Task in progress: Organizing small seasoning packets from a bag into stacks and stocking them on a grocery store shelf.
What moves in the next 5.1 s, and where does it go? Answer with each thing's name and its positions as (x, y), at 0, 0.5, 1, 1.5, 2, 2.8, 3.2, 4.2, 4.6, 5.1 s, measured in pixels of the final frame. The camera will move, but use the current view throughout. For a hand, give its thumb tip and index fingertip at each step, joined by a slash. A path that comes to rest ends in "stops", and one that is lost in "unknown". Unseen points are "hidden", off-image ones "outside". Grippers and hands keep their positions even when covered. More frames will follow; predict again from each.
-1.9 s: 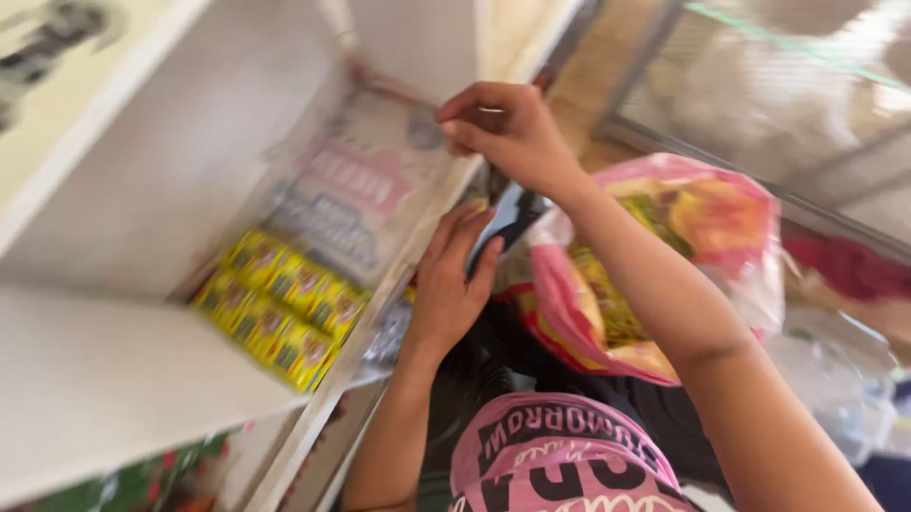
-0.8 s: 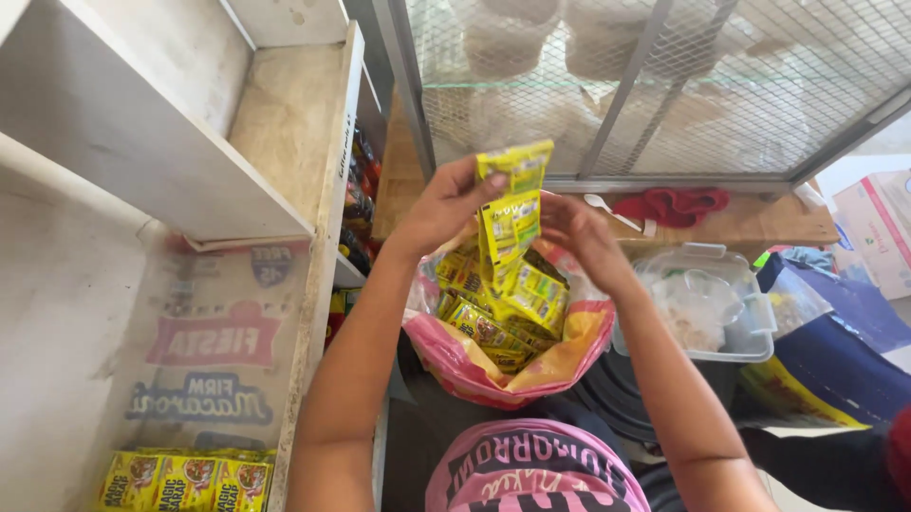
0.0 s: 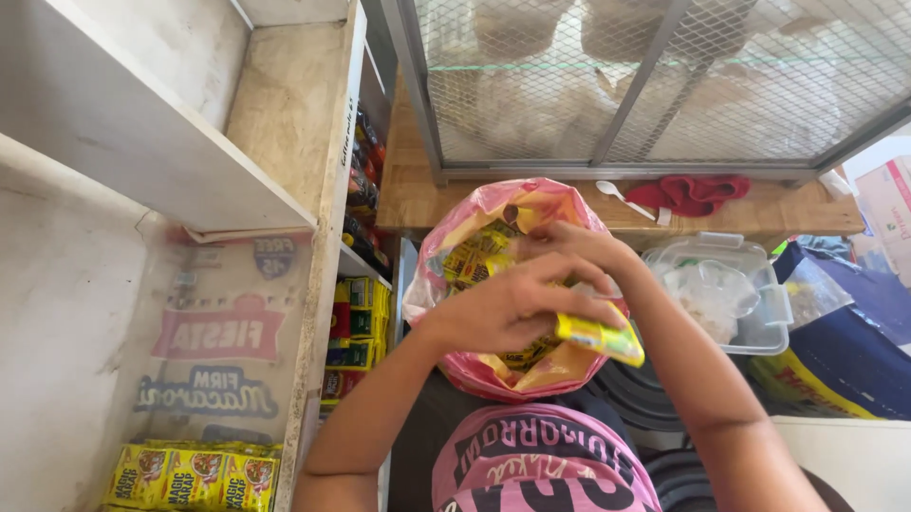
bundle of yellow Magic Sarap sachet strips: (591, 334) (501, 319) (486, 215) (495, 207) (489, 195) (468, 197) (403, 190) (350, 315) (379, 299) (380, 299)
left hand: (569, 316)/(616, 317) (479, 322)/(507, 320) (468, 269)/(412, 201) (464, 215)/(460, 191) (457, 183)/(465, 162) (486, 206)/(457, 173) (385, 173)/(380, 154) (301, 324)/(318, 293) (358, 305)/(351, 268) (352, 289)/(348, 258)
right hand: (533, 251)/(516, 238) (532, 298)/(521, 286) (456, 142)/(459, 125) (560, 148)/(574, 124) (575, 232)/(561, 201) (483, 158)/(482, 149) (486, 188)/(453, 160) (421, 229)/(404, 207) (402, 223)/(388, 204) (394, 232)/(374, 210)

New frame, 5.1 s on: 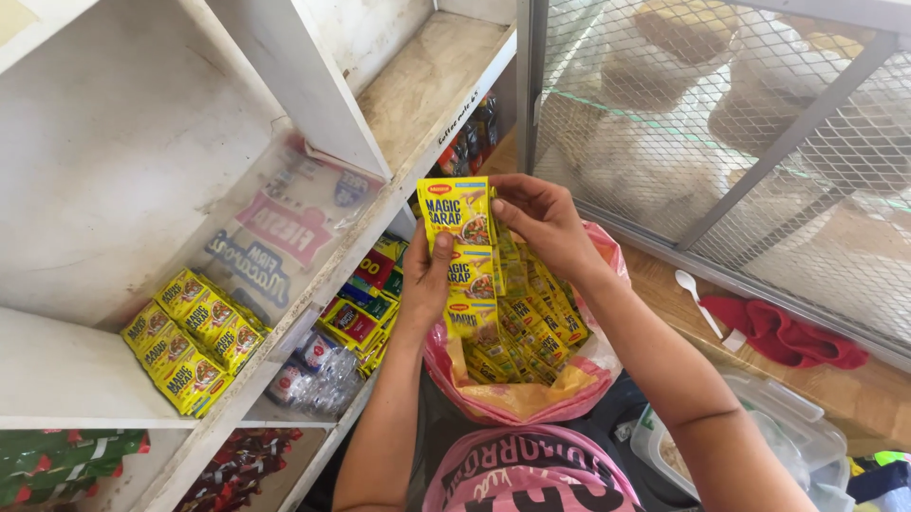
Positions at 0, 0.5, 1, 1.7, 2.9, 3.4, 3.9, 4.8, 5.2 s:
bundle of yellow Magic Sarap sachet strips: (463, 253) (442, 226) (433, 219) (466, 236) (466, 205) (493, 200) (432, 190) (378, 229) (349, 292)
left hand: (445, 235)/(452, 212) (417, 213)/(416, 180) (410, 209)/(407, 174) (423, 239)/(427, 204) (455, 196)/(449, 176) (490, 197)/(466, 168) (422, 172)/(420, 159) (352, 210)/(355, 205) (289, 252)/(306, 266)
right hand: (497, 202)/(490, 180) (503, 207)/(500, 184) (508, 264)/(495, 223) (562, 129)/(562, 121) (487, 168)/(476, 140) (516, 154)/(502, 138) (533, 170)/(518, 213) (435, 254)/(429, 226) (351, 286)/(317, 241)

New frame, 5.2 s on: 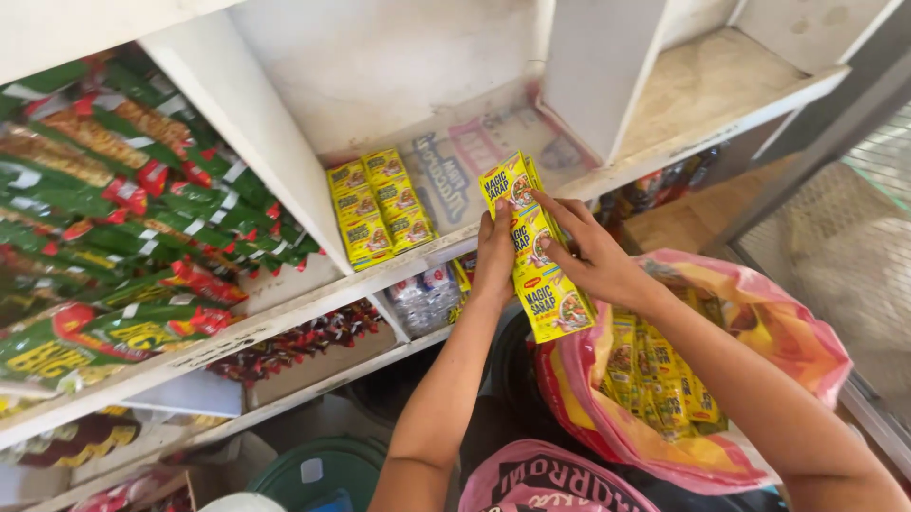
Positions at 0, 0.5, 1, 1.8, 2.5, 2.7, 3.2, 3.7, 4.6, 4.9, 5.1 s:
bundle of yellow Magic Sarap sachet strips: (535, 247) (461, 194) (439, 169) (449, 182) (427, 178) stops
bundle of yellow Magic Sarap sachet strips: hidden hidden hidden hidden hidden hidden hidden hidden (709, 308) (704, 324) (718, 342)
left hand: (505, 184)/(491, 203) (458, 184)/(429, 177) (455, 211)/(433, 187) (463, 249)/(465, 231) (623, 344)/(632, 325) (633, 388)/(636, 373) (613, 366)/(621, 350) (617, 339)/(610, 328) (726, 286)/(715, 259) (714, 283)/(724, 263) (737, 278)/(744, 255)
right hand: (541, 243)/(534, 188) (466, 164)/(465, 138) (447, 168)/(445, 146) (449, 165)/(452, 146) (663, 244)/(650, 235) (690, 313)/(681, 308) (677, 352)/(678, 338) (688, 362)/(683, 337) (713, 362)/(725, 334) (713, 352)/(721, 338) (727, 340)/(735, 343)

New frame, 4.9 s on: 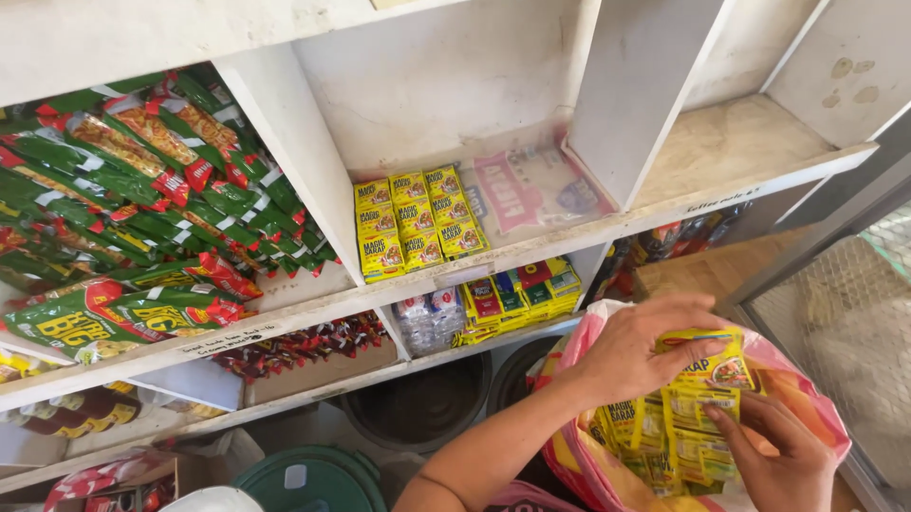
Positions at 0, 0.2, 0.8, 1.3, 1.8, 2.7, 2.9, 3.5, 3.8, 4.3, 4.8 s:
bundle of yellow Magic Sarap sachet strips: (705, 391) (716, 410) (720, 340) (824, 334) (861, 388) (814, 290) (824, 283) (740, 262) (684, 201) (544, 181) (573, 333)
left hand: (712, 350)/(723, 332) (733, 348)/(743, 327) (717, 282)/(728, 240) (789, 395)/(817, 330) (759, 292)/(809, 281) (835, 266)/(839, 230) (839, 267)/(819, 233) (773, 224)/(752, 193) (699, 124)/(679, 88) (514, 135)/(507, 101) (560, 345)/(562, 317)
right hand: (716, 422)/(725, 409) (729, 411)/(737, 416) (733, 356)/(743, 338) (886, 321)/(866, 305) outside (892, 254)/(892, 255) (894, 246)/(880, 239) (859, 265)/(832, 222) (749, 379)/(709, 318) (658, 403)/(665, 410) (730, 285)/(715, 268)

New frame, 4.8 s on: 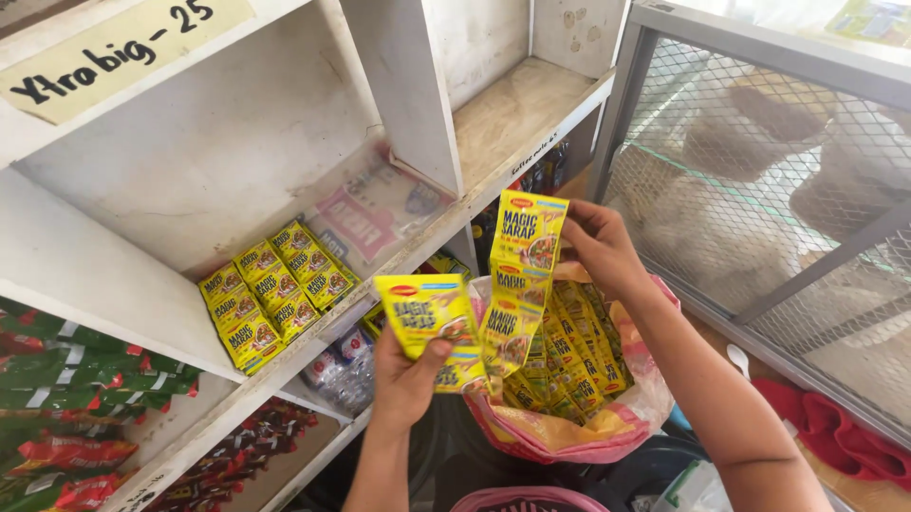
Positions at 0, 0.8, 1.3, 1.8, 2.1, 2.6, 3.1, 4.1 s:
bundle of yellow Magic Sarap sachet strips: (455, 327) (494, 263) (514, 246) (544, 247) (577, 239) (464, 239) (417, 313) (485, 326)
left hand: (445, 345)/(436, 319) (498, 250)/(476, 218) (508, 241)/(498, 210) (540, 248)/(530, 223) (579, 236)/(563, 199) (444, 261)/(420, 227) (410, 340)/(369, 283) (470, 359)/(467, 335)
right hand: (558, 223)/(543, 215) (528, 187)/(496, 191) (534, 198)/(530, 189) (574, 200)/(570, 197) (637, 196)/(612, 161) (596, 302)/(595, 358) (562, 288)/(523, 322) (520, 322)/(492, 297)

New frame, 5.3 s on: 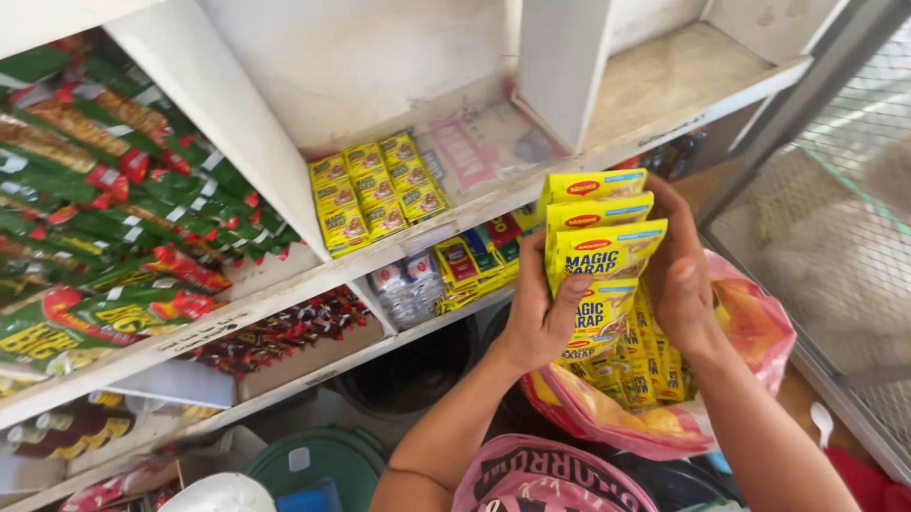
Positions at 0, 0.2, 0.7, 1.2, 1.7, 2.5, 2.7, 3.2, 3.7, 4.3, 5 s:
bundle of yellow Magic Sarap sachet strips: (598, 263) (544, 257) (495, 240) (478, 167) (459, 174) (459, 172) (453, 190) stops
left hand: (576, 272)/(567, 234) (528, 256)/(511, 223) (480, 234)/(455, 207) (478, 227)/(462, 209) (469, 218)/(447, 205) (482, 229)/(473, 203) (461, 219)/(455, 190) (485, 248)/(470, 213) outside (479, 397)/(482, 388) (620, 353)/(627, 352)
right hand: (680, 275)/(643, 179) (576, 260)/(572, 196) (509, 225)/(505, 186) (493, 110)/(498, 108) (450, 141)/(464, 151) (459, 132)/(468, 135) (491, 130)/(489, 136) (593, 135)/(581, 133) (750, 201)/(729, 174) (806, 276)/(800, 241) (747, 368)/(732, 355)

